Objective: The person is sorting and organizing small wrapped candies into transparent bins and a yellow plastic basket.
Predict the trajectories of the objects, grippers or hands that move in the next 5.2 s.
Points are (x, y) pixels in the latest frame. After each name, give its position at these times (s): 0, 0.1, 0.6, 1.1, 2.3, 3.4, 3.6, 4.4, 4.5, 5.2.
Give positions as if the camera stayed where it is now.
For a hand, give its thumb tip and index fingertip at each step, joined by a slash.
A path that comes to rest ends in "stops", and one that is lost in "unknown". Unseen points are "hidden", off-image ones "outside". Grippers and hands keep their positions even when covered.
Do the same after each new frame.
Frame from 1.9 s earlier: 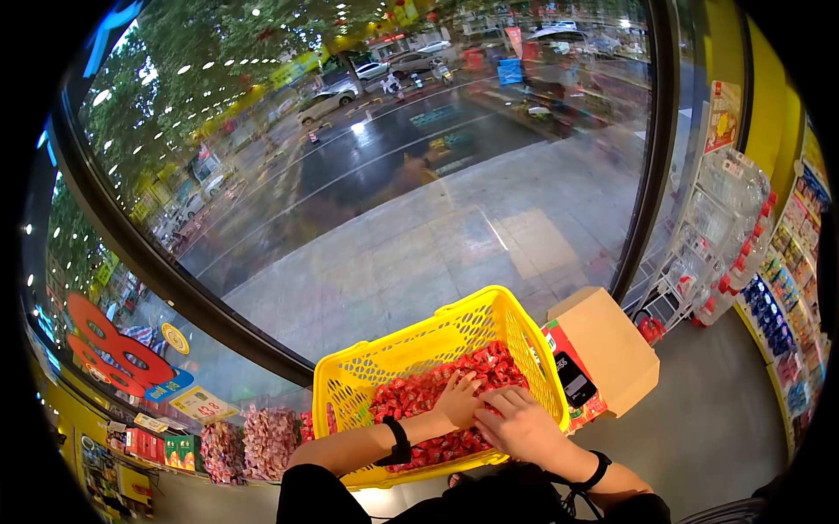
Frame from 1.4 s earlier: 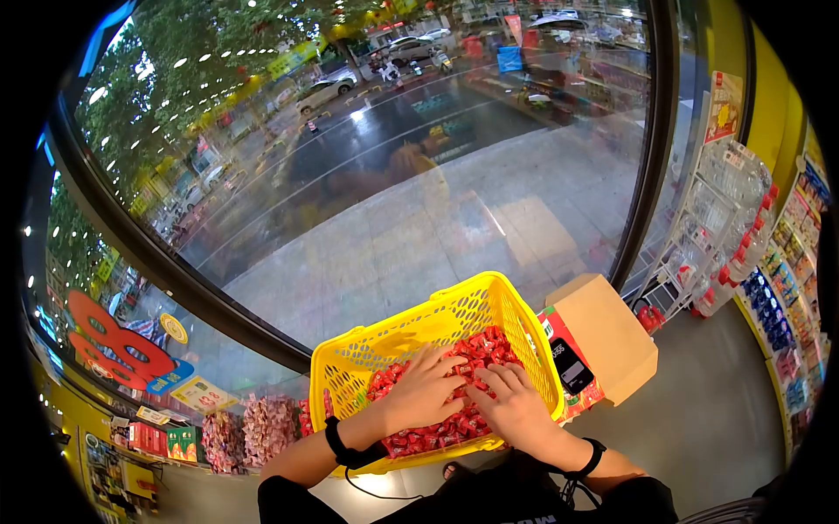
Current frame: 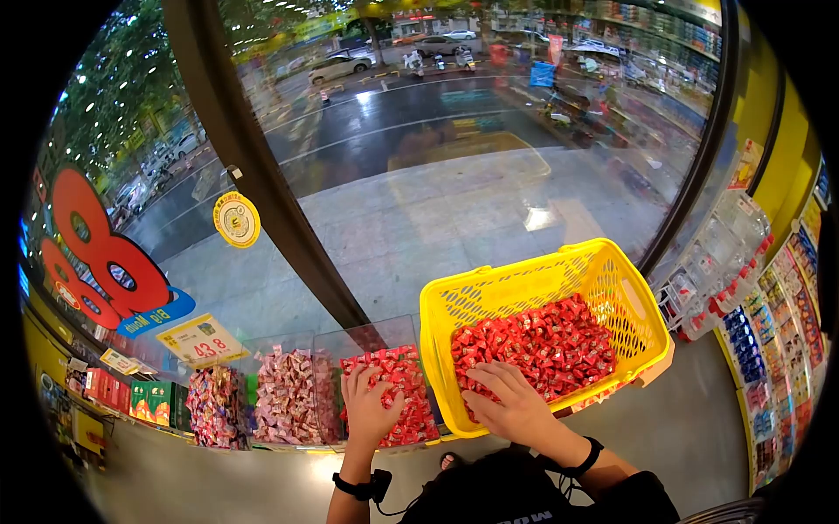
left hand: (399, 396)/(390, 387) (398, 404)/(390, 393) (493, 345)/(494, 315) (528, 359)/(519, 342) (541, 358)/(524, 349) (397, 413)/(388, 412) (409, 413)/(395, 400) (497, 383)/(497, 368) (495, 387)/(496, 370) (495, 379)/(495, 363)
right hand: (481, 408)/(472, 394) (476, 413)/(467, 399) (551, 372)/(538, 354) (549, 352)/(541, 335) (548, 358)/(542, 339) (515, 406)/(514, 394) (532, 394)/(529, 383) (513, 385)/(495, 367) (513, 386)/(500, 371) (517, 375)/(509, 363)

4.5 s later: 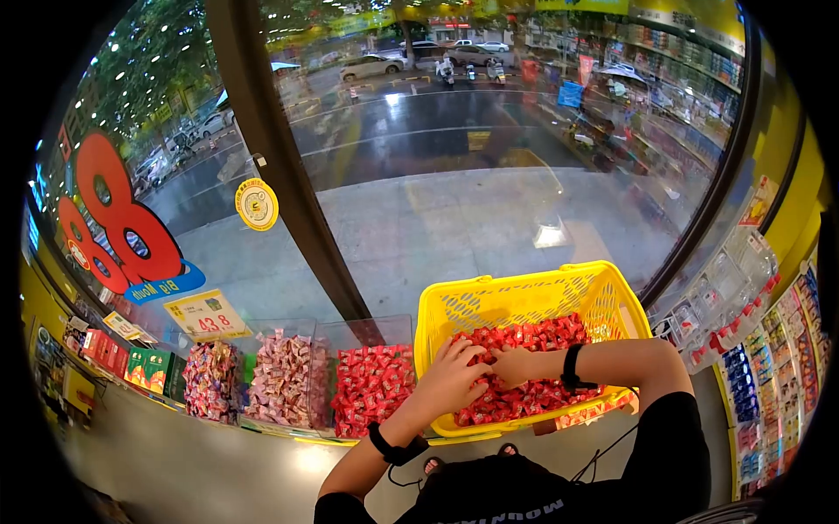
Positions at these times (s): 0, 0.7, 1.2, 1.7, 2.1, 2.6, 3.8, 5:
red wrapped candy: hidden hidden (479, 339) (403, 362) hidden hidden hidden hidden
left hand: (484, 386)/(486, 370) (485, 377)/(487, 362) (479, 365)/(475, 347) (404, 373)/(395, 370) (385, 398)/(378, 396) (382, 403)/(376, 388) (412, 396)/(412, 379) (378, 376)/(372, 372)
right hand: (502, 391)/(491, 375) (507, 381)/(502, 368) (492, 363)/(490, 354) (479, 395)/(478, 383) (483, 398)/(484, 389) (473, 365)/(461, 343) (463, 399)/(461, 387) (469, 390)/(469, 379)

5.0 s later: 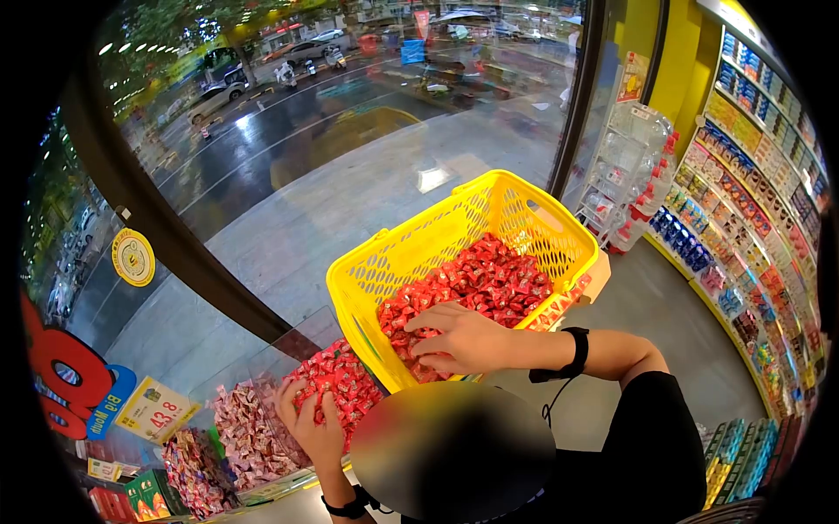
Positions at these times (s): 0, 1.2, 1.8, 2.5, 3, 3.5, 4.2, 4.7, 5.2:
left hand: (330, 397)/(322, 398) (498, 259)/(499, 228) (469, 308)/(455, 280) (466, 320)/(448, 311) (442, 303)/(426, 293) (320, 401)/(311, 395) (375, 323)/(368, 304) (461, 286)/(454, 283) (464, 305)/(455, 303)
right hand: (427, 365)/(420, 354) (543, 269)/(538, 254) (494, 288)/(477, 272) (478, 299)/(475, 293) (457, 279)/(450, 278) (439, 342)/(425, 333) (492, 291)/(480, 280) (484, 294)/(480, 291) (475, 303)/(471, 296)

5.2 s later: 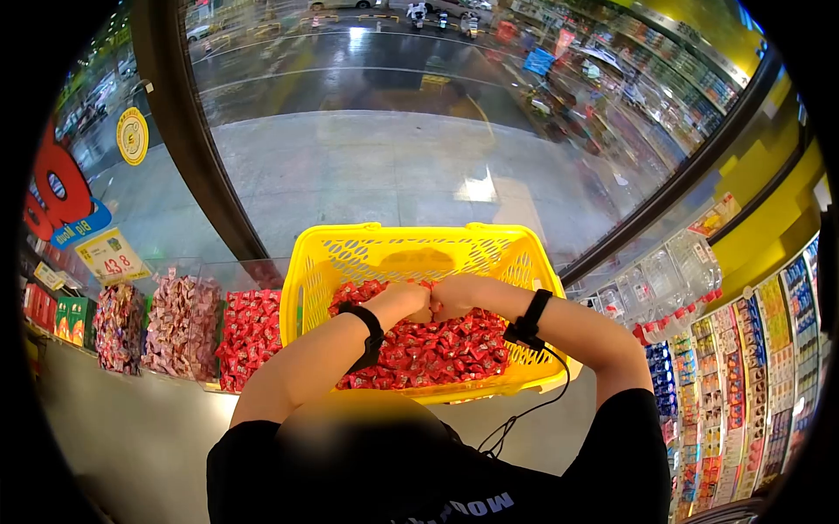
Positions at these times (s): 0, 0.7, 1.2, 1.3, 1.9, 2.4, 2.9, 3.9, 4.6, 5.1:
left hand: (428, 315)/(423, 307) (415, 350)/(418, 324) (411, 341)/(411, 326) (420, 337)/(413, 319) (402, 342)/(407, 314) (400, 335)/(404, 307) (352, 336)/(348, 320) (266, 350)/(260, 336) (292, 366)/(274, 320) (301, 301)/(304, 249)
right hand: (437, 321)/(439, 311) (449, 343)/(432, 325) (444, 336)/(437, 325) (442, 334)/(431, 323) (450, 331)/(439, 316) (458, 348)/(457, 332) (361, 345)/(359, 327) (353, 368)/(353, 354) (368, 386)/(366, 367) (500, 346)/(505, 327)

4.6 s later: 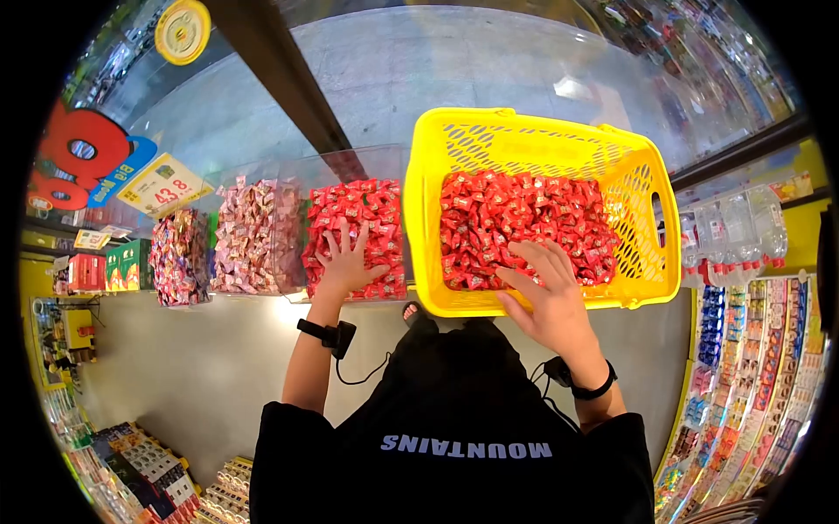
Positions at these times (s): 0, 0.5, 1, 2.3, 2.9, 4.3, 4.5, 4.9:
red wrapped candy: hidden hidden hidden hidden hidden (514, 304) (520, 287) (511, 281)
left hand: (385, 272)/(362, 223) (452, 196)/(459, 130) (586, 230)/(585, 208) (355, 249)/(347, 243) (380, 271)/(375, 263) (499, 315)/(512, 282) (499, 298)/(513, 273) (488, 295)/(493, 275)
right hand: (504, 295)/(505, 273) (630, 256)/(637, 237) (631, 252)/(637, 235) (626, 261)/(629, 249) (536, 247)/(528, 231) (534, 303)/(533, 294) (534, 304)/(537, 267) (518, 298)/(530, 270)

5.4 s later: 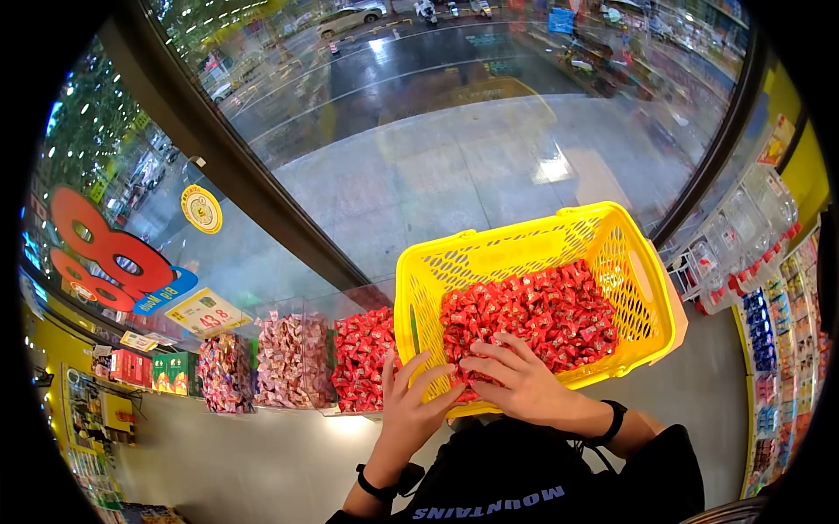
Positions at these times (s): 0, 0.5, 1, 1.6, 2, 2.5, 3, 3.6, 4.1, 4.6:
red wrapped candy: hidden hidden hidden hidden hidden (521, 324) (466, 380) hidden hidden hidden
left hand: (455, 398)/(460, 389) (371, 383)/(360, 378) (436, 359)/(429, 333) (502, 341)/(503, 322) (505, 356)/(506, 334) (523, 346)/(506, 333) (456, 395)/(447, 389) (389, 376)/(378, 365) (516, 326)/(507, 308) (507, 338)/(509, 325)
right hand: (485, 396)/(484, 389) (492, 395)/(493, 367) (534, 376)/(525, 348) (528, 351)/(523, 328) (530, 344)/(528, 331) (527, 333)/(521, 321) (518, 406)/(513, 394) (536, 387)/(530, 374) (544, 331)/(538, 311) (537, 330)/(534, 321)

